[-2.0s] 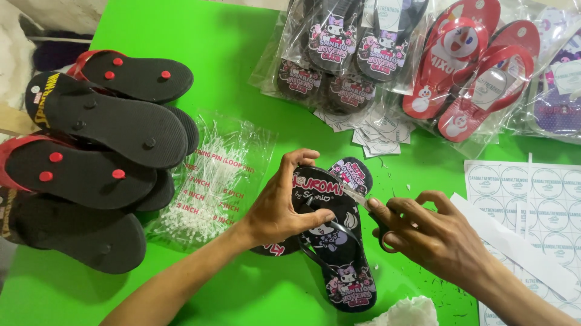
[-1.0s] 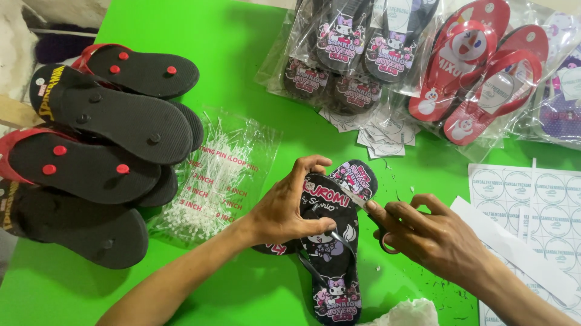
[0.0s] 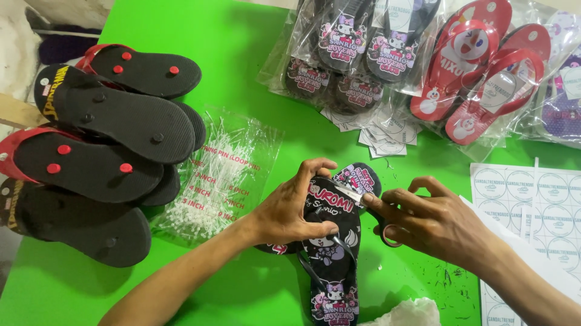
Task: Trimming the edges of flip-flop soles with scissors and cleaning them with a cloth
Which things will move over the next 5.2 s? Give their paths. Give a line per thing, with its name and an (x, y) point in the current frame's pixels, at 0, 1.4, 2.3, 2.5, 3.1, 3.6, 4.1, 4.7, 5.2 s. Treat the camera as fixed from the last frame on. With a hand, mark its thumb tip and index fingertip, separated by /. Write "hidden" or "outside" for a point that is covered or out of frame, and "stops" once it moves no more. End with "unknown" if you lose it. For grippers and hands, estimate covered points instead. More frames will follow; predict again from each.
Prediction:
black Kuromi flip-flop: (330, 252) (327, 260) (332, 186) (336, 188) (312, 188) (296, 154) (298, 152) (292, 153) (287, 149)
scissors with black and red handles: (376, 211) (380, 218) (430, 196) (414, 198) (404, 197) (391, 236) (384, 236) (397, 223) (395, 215)
left hand: (335, 230)/(332, 170) (336, 248)/(345, 185) (286, 145)/(285, 132) (293, 150)/(288, 130) (334, 240)/(352, 169) (317, 188)/(325, 162) (319, 186)/(327, 166) (316, 174)/(299, 149) (316, 171)/(297, 149)
right hand: (380, 229)/(366, 197) (390, 239)/(366, 209) (412, 222)/(432, 175) (405, 224)/(413, 183) (386, 223)/(397, 179) (388, 249)/(385, 229) (387, 252)/(380, 231) (385, 230)/(388, 220) (389, 230)/(398, 210)

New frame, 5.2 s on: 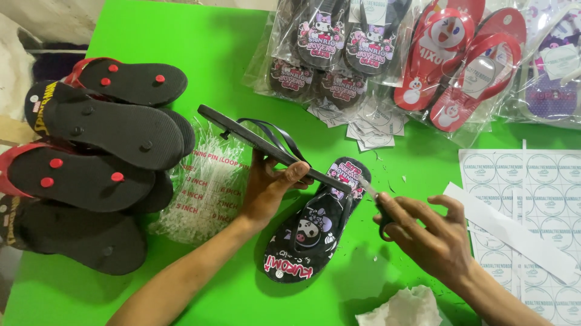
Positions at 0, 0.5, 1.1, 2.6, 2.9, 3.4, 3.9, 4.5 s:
black Kuromi flip-flop: (274, 148) (280, 161) (278, 152) (301, 154) (322, 167) (325, 164) (322, 164) (336, 178)
scissors with black and red handles: (381, 205) (467, 220) (470, 244) (501, 264) stops
crumpled white cloth: (402, 309) (402, 309) (402, 309) (298, 277) (375, 141) (341, 185) (375, 208) (380, 117)
left hand: (303, 167)/(285, 148) (302, 183)/(292, 131) (267, 156)/(300, 168) (275, 158)/(327, 171) (293, 172)/(334, 191) (295, 178)/(323, 178) (290, 169)/(324, 180) (306, 194)/(339, 176)
right hand: (381, 221)/(387, 201) (471, 245)/(465, 205) (478, 262)/(478, 251) (310, 278)/(303, 267) (375, 151)/(382, 132) (344, 200)/(347, 190) (380, 230)/(378, 204) (387, 123)/(386, 118)

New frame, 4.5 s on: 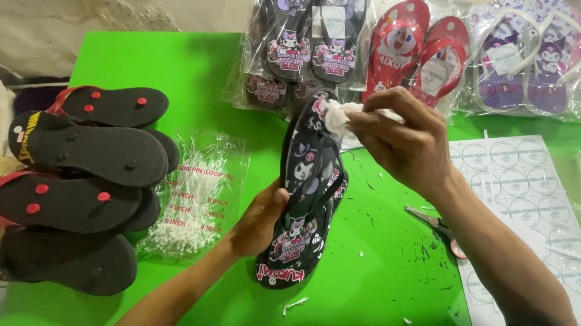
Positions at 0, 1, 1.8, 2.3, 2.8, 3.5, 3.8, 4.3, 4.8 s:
black Kuromi flip-flop: (307, 172) (260, 161) stops
black Kuromi flip-flop: (304, 240) (332, 198) (310, 194) (323, 193) (320, 176) (321, 194) (326, 197) (344, 187) (302, 155)
crumpled white cloth: (343, 117) (345, 238) (348, 186) (301, 214) (359, 210) (472, 148) (394, 145) (360, 171) (266, 285)
left hand: (286, 192)/(317, 175) (278, 207)/(255, 156) (252, 180)/(258, 203) (273, 176)/(278, 189) (265, 163)/(272, 153) (274, 205)/(261, 167) (307, 209)/(306, 185) (308, 209)/(308, 187) (262, 195)/(248, 173)
right hand: (352, 122)/(350, 117) (339, 226)/(340, 223) (355, 197)/(353, 198) (316, 229)/(306, 219) (369, 229)/(375, 222) (464, 157)/(471, 148) (421, 168)/(415, 156) (381, 189)/(372, 182) (292, 289)/(277, 281)

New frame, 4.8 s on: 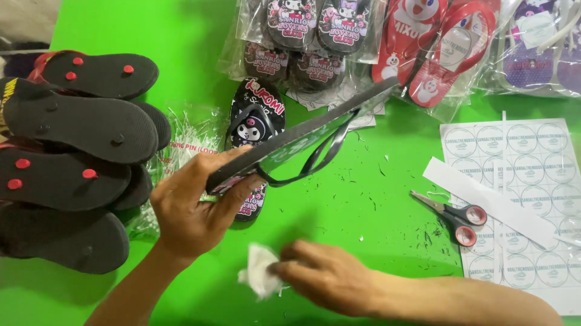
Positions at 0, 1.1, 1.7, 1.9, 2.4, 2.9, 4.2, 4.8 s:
black Kuromi flip-flop: (302, 138) (307, 138) (305, 137) (310, 140) (295, 131) (282, 122) (322, 165) (328, 176)
crumpled white cloth: (261, 271) (335, 186) (350, 321) (419, 222) (362, 193) (366, 186) (434, 179) (389, 164)
left hand: (256, 181)/(241, 156) (256, 179)/(242, 153) (258, 175)/(242, 153) (260, 177)/(242, 159) (244, 154)/(232, 150) (220, 141)/(216, 141) (269, 178)/(276, 158) (277, 193)/(288, 172)
right hand: (288, 276)/(272, 268) (329, 159)/(333, 158) outside (445, 251)/(423, 229) (381, 218)/(370, 198) (382, 205)/(372, 190) (466, 190)/(439, 173) (402, 180)/(391, 163)

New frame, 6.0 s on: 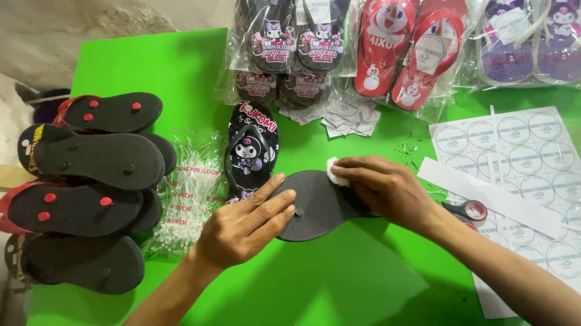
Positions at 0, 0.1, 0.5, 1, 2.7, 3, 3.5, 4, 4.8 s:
black Kuromi flip-flop: (250, 161) (250, 161) (250, 161) (250, 161) (250, 161) (250, 161) (252, 187) (266, 190) (268, 178)
black Kuromi flip-flop: (316, 205) (316, 203) (320, 213) (306, 188) (319, 181) stops
crumpled white cloth: (337, 171) (362, 170) (327, 182) (417, 178) (345, 187) (322, 180) (313, 152) (271, 220) (286, 237)
left hand: (282, 217)/(292, 209) (286, 213)/(292, 209) (299, 229)/(292, 233) (264, 190)/(272, 179) outside (282, 187)/(233, 131) (252, 178)/(250, 138) (260, 164)/(276, 143) (270, 167)/(263, 125)
right hand: (350, 180)/(332, 172) (374, 177)/(355, 171) (346, 192)/(324, 179) (425, 185)/(411, 174) (363, 188)/(345, 184) (337, 181)/(320, 178) (329, 157)/(313, 147) (285, 236)/(268, 221) (301, 249)/(282, 239)

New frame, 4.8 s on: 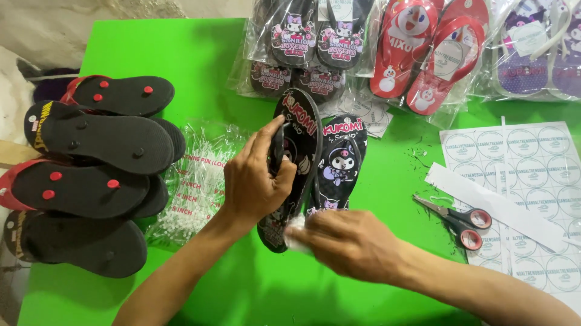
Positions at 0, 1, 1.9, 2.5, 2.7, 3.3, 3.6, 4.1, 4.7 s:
black Kuromi flip-flop: (290, 170) (293, 160) (300, 162) (301, 172) (304, 173) (275, 182) (297, 172) (293, 136) (306, 146)
crumpled white cloth: (296, 232) (302, 230) (309, 207) (310, 211) (328, 181) (379, 155) (372, 173) (360, 181) (329, 118)
left hand: (285, 161)/(281, 119) (292, 149)/(285, 109) (297, 156)/(298, 115) (300, 160)/(304, 122) (300, 164)/(307, 125) (302, 173)/(315, 173) (318, 187)/(331, 179) (307, 159)/(260, 112) (304, 162)/(282, 122)
right hand: (310, 245)/(293, 234) (312, 245)/(298, 233) (318, 220)/(309, 213) (318, 214)/(313, 216) (338, 187)/(327, 181) (386, 164)/(374, 153) (354, 196)/(350, 177) (346, 194)/(346, 172) (331, 134)/(325, 126)

